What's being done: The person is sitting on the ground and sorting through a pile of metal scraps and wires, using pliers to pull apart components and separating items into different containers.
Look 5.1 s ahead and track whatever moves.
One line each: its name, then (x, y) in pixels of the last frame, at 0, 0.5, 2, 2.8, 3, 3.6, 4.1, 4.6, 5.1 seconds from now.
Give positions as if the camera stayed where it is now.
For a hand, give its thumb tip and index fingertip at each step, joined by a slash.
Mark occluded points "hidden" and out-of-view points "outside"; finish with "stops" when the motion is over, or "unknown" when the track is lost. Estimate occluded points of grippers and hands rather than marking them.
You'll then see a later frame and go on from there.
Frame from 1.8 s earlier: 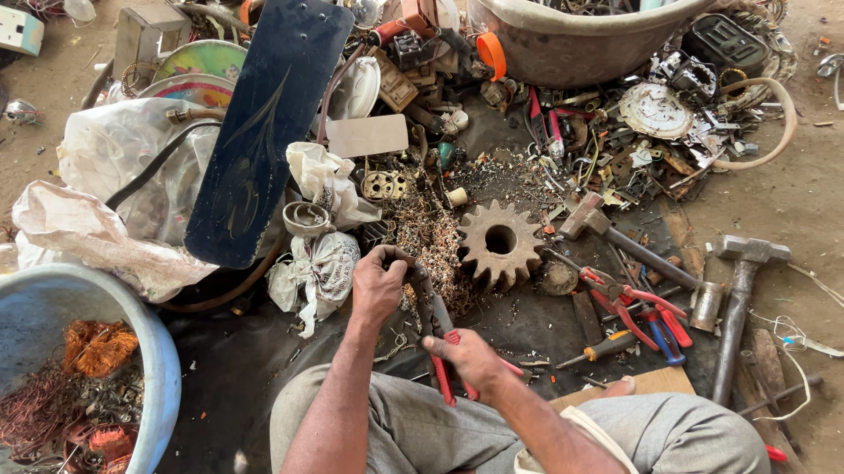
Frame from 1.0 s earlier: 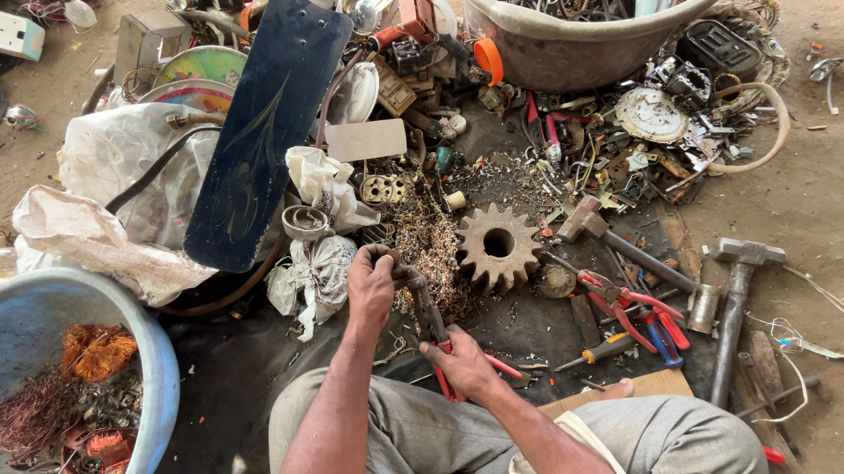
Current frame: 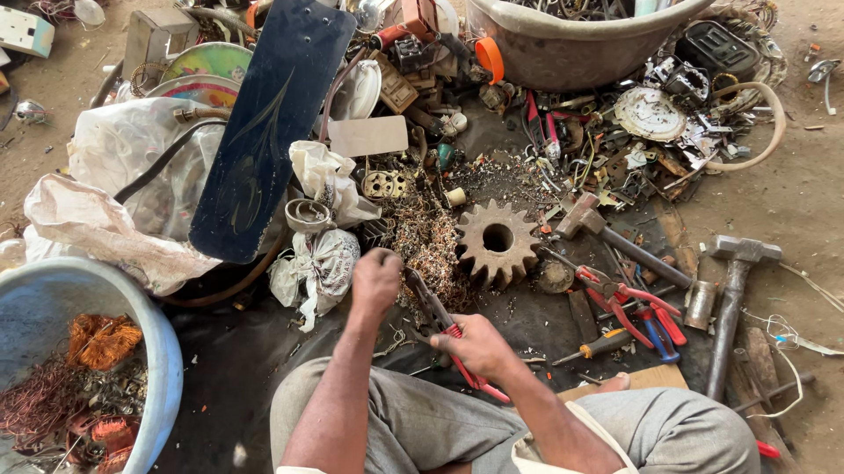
large red-handled cutting pliers: (442, 323) (485, 287) (464, 314) (506, 370) (506, 370) (506, 370) (506, 370) (518, 389) (526, 401)
tangled bundle of scrap wire: (427, 245) (427, 245) (409, 279) (409, 300) (418, 306) (409, 296) (408, 300) (406, 287) (406, 287)
left hand: (390, 258)/(396, 259) (111, 331)/(102, 331) (393, 300)/(385, 274) (393, 258)/(403, 275) (419, 277)/(410, 288) (409, 299)/(416, 275) (410, 300)/(401, 262) (405, 269)/(409, 269) (360, 248)/(365, 251)
right hand: (432, 339)/(436, 339) (472, 287)/(468, 287) (472, 329)/(479, 321) (442, 332)/(441, 307) (444, 359)/(445, 338) (441, 333)/(440, 317) (436, 286)/(431, 277) (471, 307)/(467, 285) (499, 367)/(519, 357)

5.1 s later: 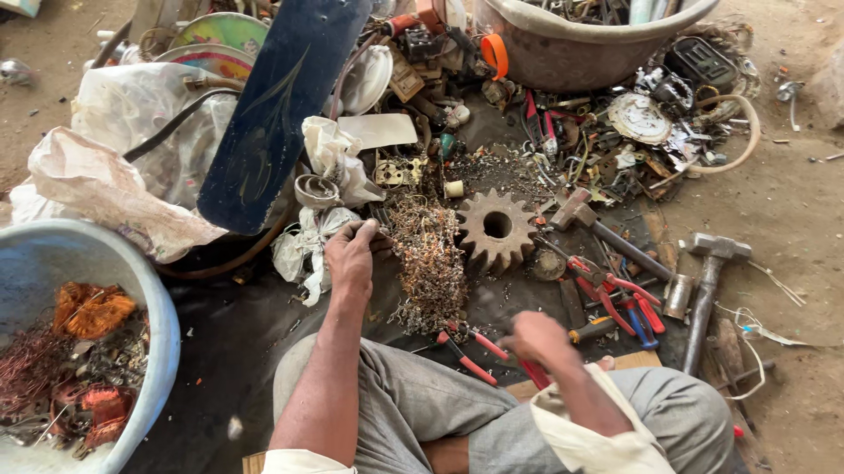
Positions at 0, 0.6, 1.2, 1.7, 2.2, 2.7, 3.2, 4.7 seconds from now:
large red-handled cutting pliers: (531, 369) (484, 280) (436, 295) (432, 274) (436, 288) (494, 328) (494, 314) (549, 296)
tangled bundle of scrap wire: (427, 263) (427, 263) (427, 263) (427, 263) (427, 263) (427, 263) (451, 261) (452, 266)
left hand: (372, 220)/(377, 224) (379, 229)/(383, 231) (383, 222)/(386, 218) (391, 222)/(391, 220) (362, 215)/(371, 217) (349, 217)/(353, 214) (442, 199)/(427, 206) (450, 281)/(421, 258)
right hand: (498, 344)/(517, 336) (480, 291)/(480, 274) (438, 335)/(420, 320) (425, 319)/(408, 305) (412, 320)/(420, 332) (480, 367)/(476, 351) (467, 354)/(468, 338) (487, 264)/(465, 257)

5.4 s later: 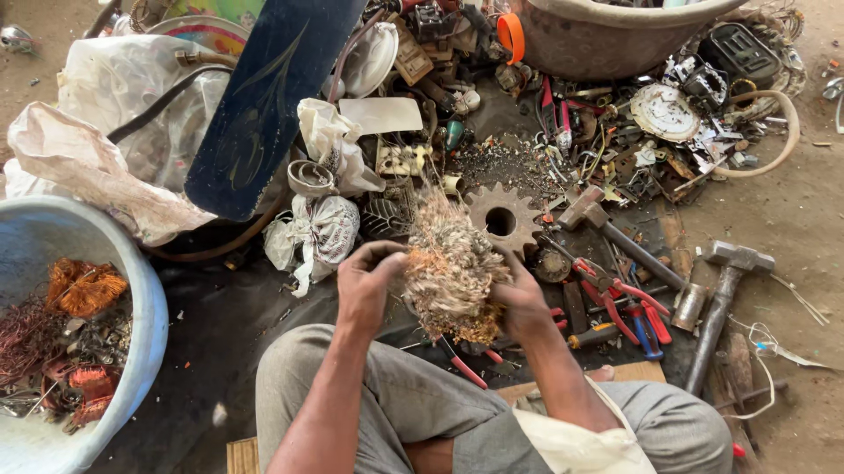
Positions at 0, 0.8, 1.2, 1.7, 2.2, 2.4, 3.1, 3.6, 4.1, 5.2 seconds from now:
large red-handled cutting pliers: (555, 319) (555, 319) (555, 319) (555, 319) (555, 319) (555, 319) (555, 319) (555, 319) (502, 337) (469, 289)
tangled bundle of scrap wire: (451, 270) (435, 262) (440, 269) (440, 251) (431, 255) (441, 257) (434, 260) (429, 252) (436, 259) (436, 259)
left hand: (403, 256)/(399, 244) (407, 272)/(428, 263) (438, 320)/(454, 306) (421, 261)/(433, 256) (425, 285)/(430, 272) (431, 289)/(435, 277) (418, 273)/(416, 268) (449, 293)/(452, 269) (400, 252)/(412, 255) (402, 249)/(399, 244)
right hand: (486, 289)/(481, 245) (431, 351)/(423, 324) (451, 294)/(461, 267) (445, 321)/(456, 294) (468, 287)/(472, 267) (461, 286)/(464, 253) (456, 281)/(456, 277) (466, 282)/(454, 280) (529, 323)/(520, 306) (486, 306)/(487, 299)

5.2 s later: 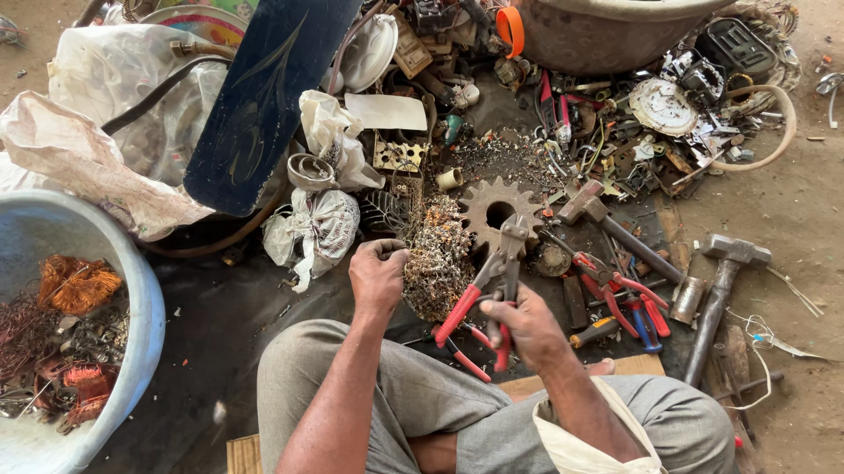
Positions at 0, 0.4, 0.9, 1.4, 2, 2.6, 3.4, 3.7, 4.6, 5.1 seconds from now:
large red-handled cutting pliers: (491, 287) (444, 310) (434, 322) (434, 316) (430, 314) (539, 265) (526, 294) hidden hidden hidden
tangled bundle of scrap wire: (437, 261) (437, 261) (437, 261) (437, 261) (437, 261) (437, 261) (442, 265) (444, 264) (437, 264) (462, 281)
left hand: (405, 250)/(401, 245) (401, 246)/(402, 240) (402, 248)/(404, 241) (402, 248)/(407, 244) (370, 245)/(373, 241) (286, 242)/(276, 234) (441, 283)/(432, 278) (432, 278)/(434, 279) (390, 240)/(396, 248) (433, 248)/(433, 253)
right hand: (489, 307)/(490, 299) (466, 383)/(447, 349) (454, 386)/(432, 355) (439, 372)/(433, 347) (417, 358)/(426, 366) (523, 306)/(516, 286) (515, 322)/(525, 309) (474, 306)/(482, 278) (461, 289)/(462, 292) (494, 263)/(494, 267)

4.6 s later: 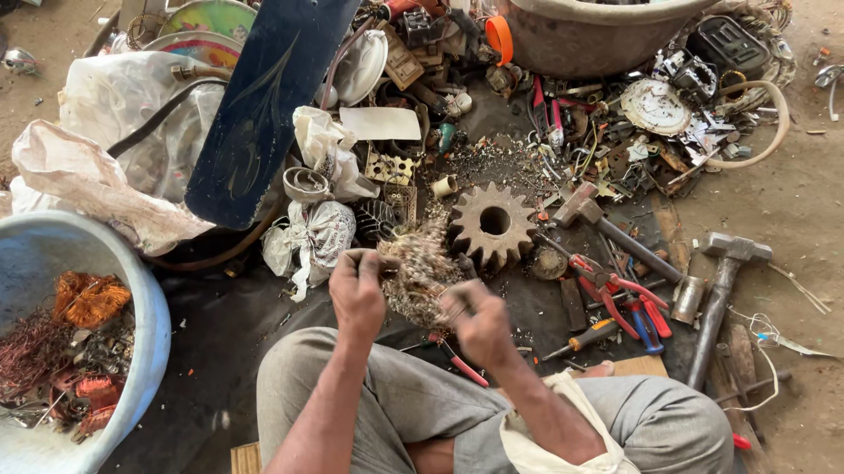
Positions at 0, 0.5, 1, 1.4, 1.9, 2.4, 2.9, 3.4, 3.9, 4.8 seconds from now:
tangled bundle of scrap wire: (421, 274) (444, 290) (444, 285) (444, 286) (455, 279) (436, 285) (434, 291) (435, 292) (416, 283) (421, 285)
thin wire strand: hidden hidden hidden hidden hidden hidden hidden hidden (832, 386) (494, 281)
left hand: (376, 252)/(383, 259) (414, 258)/(415, 263) (414, 254)/(414, 255) (437, 278)/(437, 249) (456, 293)/(442, 274) (412, 237)/(407, 262) (403, 238)/(404, 262) (390, 226)/(389, 245) (361, 219)/(352, 236) (481, 303)/(487, 303)
right hand: (446, 298)/(449, 301) (480, 271)/(481, 275) (494, 267)/(505, 256) (473, 274)/(471, 271) (489, 276)/(494, 265) (506, 263)/(509, 265) (517, 261)/(515, 263) (535, 312)/(522, 309) (800, 359)/(781, 362) (511, 269)/(508, 259)

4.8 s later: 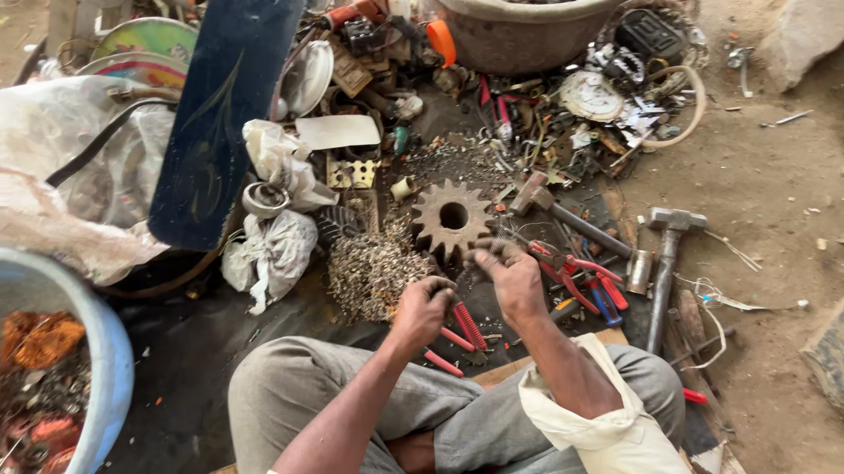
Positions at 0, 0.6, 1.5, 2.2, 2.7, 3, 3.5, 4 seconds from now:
tangled bundle of scrap wire: (380, 274) (380, 274) (420, 266) (408, 269) (398, 272) (409, 286) (404, 275) (402, 272)
thin wire strand: (466, 267) (617, 195) (477, 228) hidden hidden hidden hidden hidden
left hand: (455, 290)/(460, 290) (366, 247)/(371, 247) (399, 271)/(399, 265) (384, 248)/(376, 232) (398, 281)/(388, 255) (426, 270)/(410, 265) (407, 260)/(406, 248) (380, 243)/(380, 233)
right hand: (480, 254)/(477, 245) (594, 227)/(593, 217) (484, 265)/(478, 261) (525, 221)/(522, 212) (412, 258)/(404, 253) (460, 244)/(455, 240) (450, 268)/(450, 261) (455, 253)/(454, 257)

